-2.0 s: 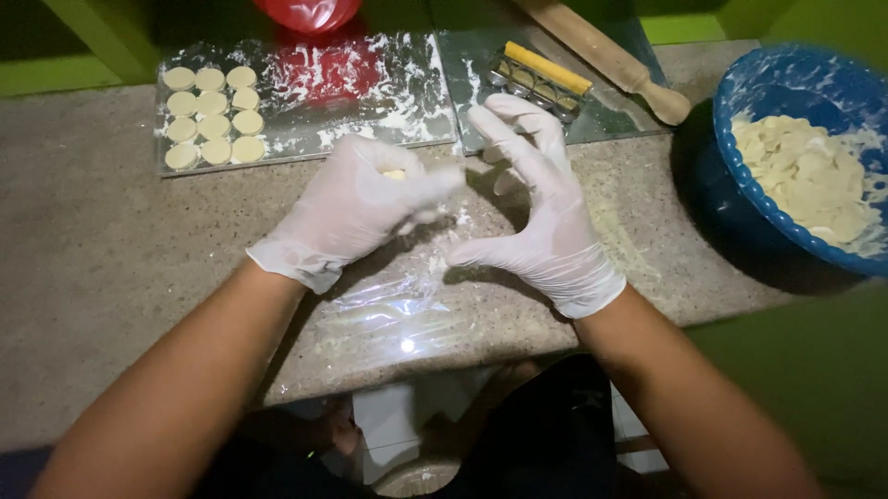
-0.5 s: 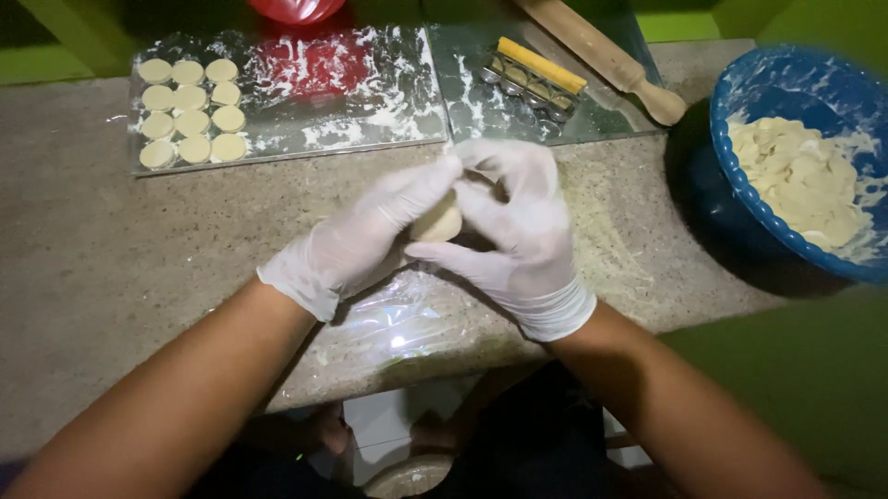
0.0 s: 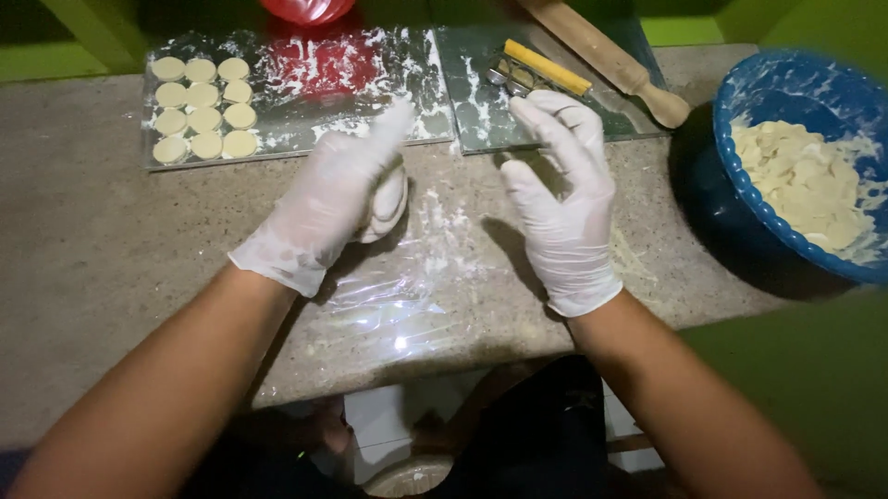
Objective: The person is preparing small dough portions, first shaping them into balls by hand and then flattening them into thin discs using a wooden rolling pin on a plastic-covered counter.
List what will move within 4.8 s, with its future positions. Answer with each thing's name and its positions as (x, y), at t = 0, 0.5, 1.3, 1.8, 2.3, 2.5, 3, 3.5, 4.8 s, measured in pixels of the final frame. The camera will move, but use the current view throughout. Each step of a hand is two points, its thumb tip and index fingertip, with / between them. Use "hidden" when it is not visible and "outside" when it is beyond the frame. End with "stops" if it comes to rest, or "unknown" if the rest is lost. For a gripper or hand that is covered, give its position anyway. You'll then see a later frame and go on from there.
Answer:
small pale dough portion: (447, 208) (454, 198) (515, 207) hidden hidden hidden (425, 268) stops
wooden rolling pin: (584, 39) (584, 39) (584, 39) (584, 39) (584, 39) (584, 39) (584, 39) (584, 39) (549, 32)
left hand: (421, 124)/(384, 213) (369, 92)/(500, 171) (442, 166)/(457, 181) (388, 119)/(416, 103) (369, 98)/(398, 73) (364, 95)/(391, 70) (254, 34)/outside (225, 48)/outside (458, 201)/(450, 195)
right hand: (495, 165)/(511, 106) (413, 226)/(443, 146) (453, 187)/(478, 171) (427, 233)/(386, 206) (364, 278)/(351, 186) (393, 234)/(366, 180) (361, 187)/(369, 95) (328, 267)/(326, 149) (590, 62)/(586, 43)

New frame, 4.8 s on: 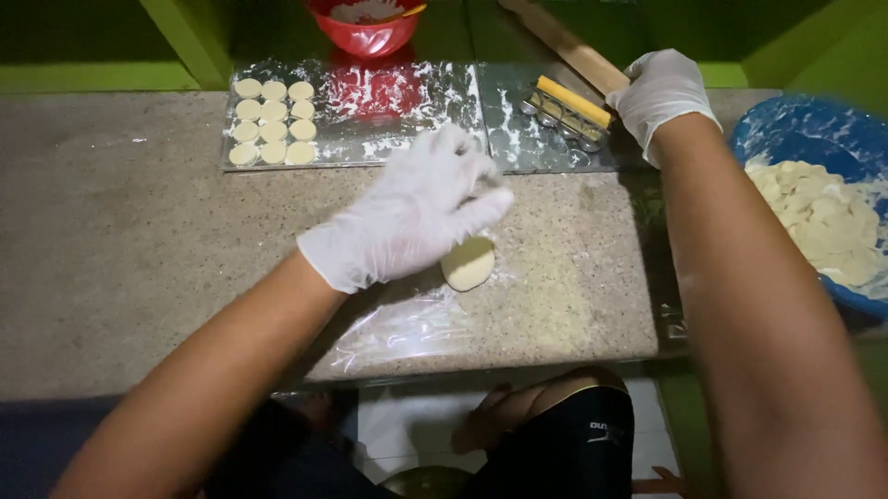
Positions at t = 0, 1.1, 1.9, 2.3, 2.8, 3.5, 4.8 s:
wooden rolling pin: (590, 65) (475, 226) (476, 239) (475, 268) (473, 237) (475, 253) (481, 257)
left hand: (506, 193)/(496, 195) (438, 269)/(414, 173) (429, 216)/(413, 155) (422, 278)/(404, 201) (431, 200)/(393, 139) (427, 219)/(389, 156) (438, 220)/(396, 157)
right hand: (627, 93)/(624, 76) (559, 240)/(528, 196) (485, 212)/(494, 155) (491, 267)/(506, 178) (474, 198)/(498, 127) (471, 217)/(498, 144) (474, 226)/(504, 141)

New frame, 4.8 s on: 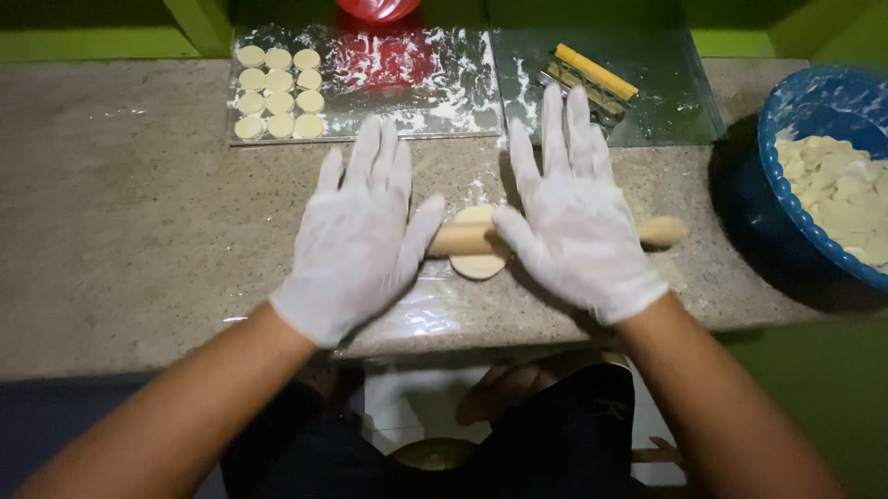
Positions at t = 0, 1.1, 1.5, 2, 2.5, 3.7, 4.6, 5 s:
wooden rolling pin: (493, 238) (491, 257) (491, 241) (493, 303) (496, 318) (489, 250) (489, 201) (494, 224)
left hand: (448, 200)/(403, 133) (433, 224)/(400, 163) (430, 199)/(398, 140) (425, 314)/(403, 232) (411, 339)/(406, 290) (436, 229)/(403, 172) (446, 139)/(399, 76) (452, 179)/(412, 118)
right hand: (486, 207)/(516, 117) (488, 246)/(522, 150) (477, 208)/(516, 127) (488, 345)/(532, 233) (532, 337)/(522, 265) (494, 240)/(522, 156) (478, 142)/(507, 68) (499, 182)/(524, 105)

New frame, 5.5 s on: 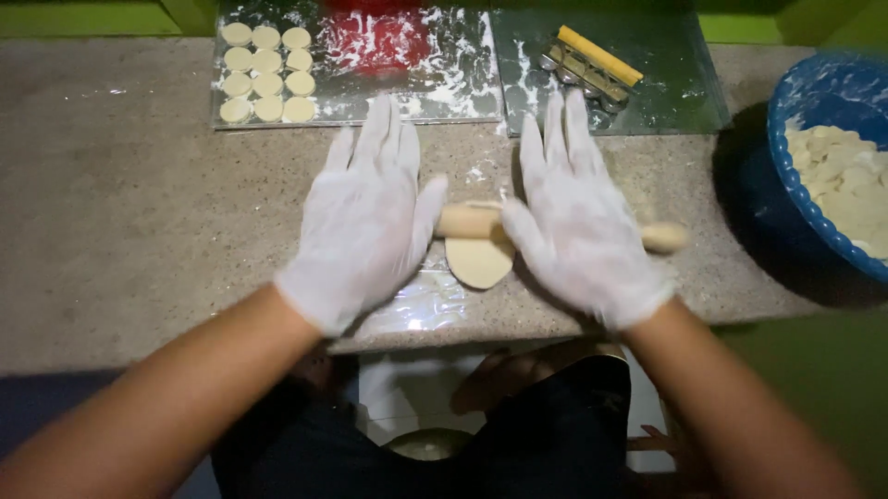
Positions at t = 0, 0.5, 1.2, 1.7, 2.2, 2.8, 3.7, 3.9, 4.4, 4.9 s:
wooden rolling pin: (494, 225) (494, 225) (501, 262) (499, 302) (501, 309) (504, 233) (497, 213) (498, 240) (495, 222) (509, 283)
left hand: (453, 178)/(412, 114) (452, 184)/(411, 121) (437, 258)/(414, 185) (433, 342)/(415, 259) (427, 368)/(408, 282) (460, 189)/(419, 123) (460, 153)/(412, 83) (451, 206)/(416, 132) (450, 172)/(413, 103) (443, 305)/(418, 217)
right hand: (500, 194)/(529, 112) (500, 189)/(533, 110) (509, 280)/(535, 185) (503, 381)/(541, 260) (487, 406)/(536, 281) (502, 200)/(534, 128) (495, 154)/(524, 82) (499, 208)/(524, 117) (489, 180)/(521, 86) (487, 359)/(539, 211)

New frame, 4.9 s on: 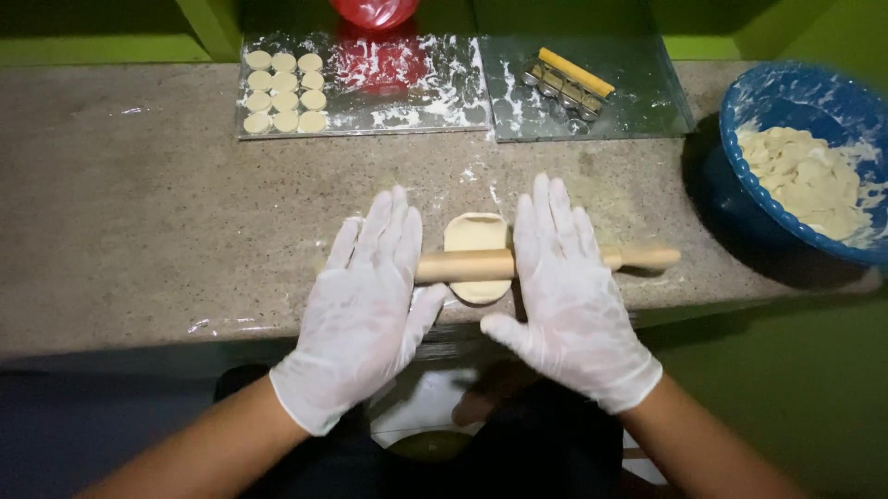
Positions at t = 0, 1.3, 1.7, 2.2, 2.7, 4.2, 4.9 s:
small pale dough portion: (477, 256) (475, 275) (444, 203) (466, 219) stops
wooden rolling pin: (497, 265) (535, 224) (538, 218) (509, 226) (478, 220) (481, 237) (484, 249)
left hand: (439, 289)/(416, 210) (353, 299)/(351, 257) (332, 303)/(328, 257) (385, 270)/(383, 235) (433, 241)/(400, 185) (460, 206)/(427, 141) (449, 229)/(437, 167)
right hand: (478, 328)/(520, 200) (479, 287)/(499, 283) (502, 217)/(526, 191) (521, 306)/(511, 272) (518, 206)/(536, 136) (495, 192)/(497, 113) (492, 215)/(506, 138)

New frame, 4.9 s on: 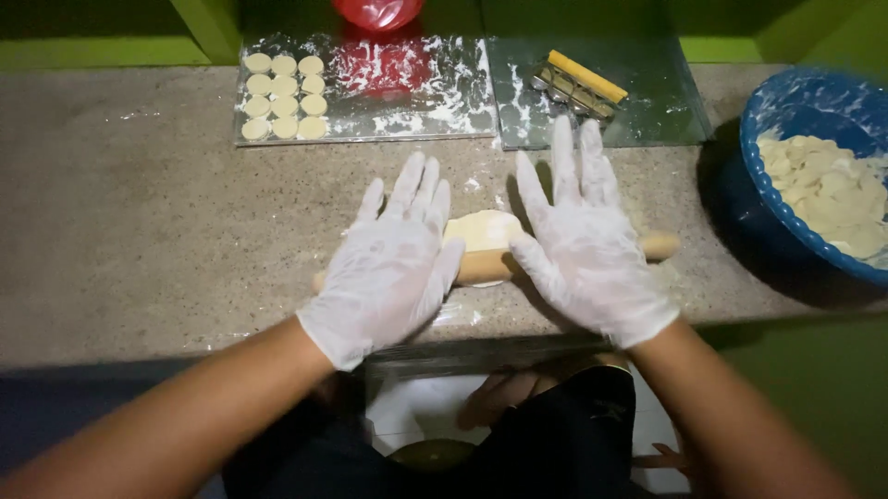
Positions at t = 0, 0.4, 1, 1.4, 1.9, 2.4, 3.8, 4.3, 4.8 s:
wooden rolling pin: (495, 265) (492, 241) (495, 244) (494, 217) (495, 237) (497, 251) (494, 236) (492, 230) (493, 220)
left hand: (459, 243)/(447, 178) (459, 193)/(434, 135) (461, 185)/(435, 125) (447, 148)/(419, 82) (462, 183)/(435, 116) (455, 211)/(437, 150) (456, 179)/(426, 119) (449, 179)/(422, 115) (469, 163)/(437, 94)
right hand: (504, 231)/(520, 150) (495, 182)/(515, 110) (500, 197)/(523, 116) (498, 144)/(523, 77) (507, 189)/(524, 115) (516, 216)/(529, 139) (503, 186)/(528, 114) (507, 172)/(526, 90) (501, 161)/(524, 92)

